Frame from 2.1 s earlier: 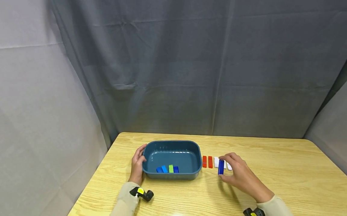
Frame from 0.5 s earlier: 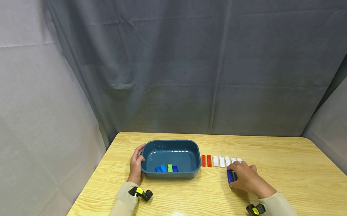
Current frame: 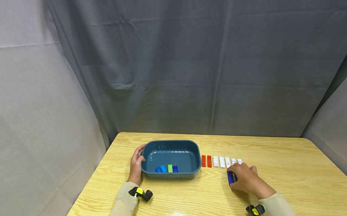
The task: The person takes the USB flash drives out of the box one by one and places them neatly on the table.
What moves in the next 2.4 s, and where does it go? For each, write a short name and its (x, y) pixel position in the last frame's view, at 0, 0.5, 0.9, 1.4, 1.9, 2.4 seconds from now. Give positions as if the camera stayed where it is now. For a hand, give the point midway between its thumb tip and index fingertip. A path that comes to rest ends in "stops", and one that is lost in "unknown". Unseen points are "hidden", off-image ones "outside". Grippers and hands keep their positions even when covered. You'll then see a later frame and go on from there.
right hand: (232, 177) (231, 176) (231, 176) (231, 176) (232, 175) (228, 170)

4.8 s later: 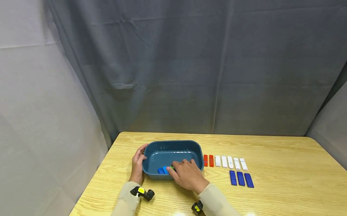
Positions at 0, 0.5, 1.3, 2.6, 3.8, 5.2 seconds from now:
dark blue USB flash drive: hidden hidden hidden (178, 165) (178, 163) (194, 161)
right hand: (175, 166) (175, 166) (176, 168) (178, 165) (180, 162) (193, 161)

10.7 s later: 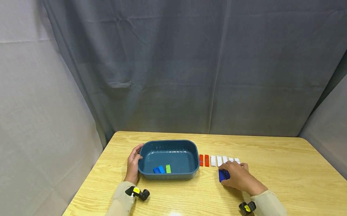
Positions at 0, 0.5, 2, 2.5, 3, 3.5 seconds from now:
right hand: (223, 174) (223, 175) (178, 163) (170, 164) (166, 165) (167, 168)

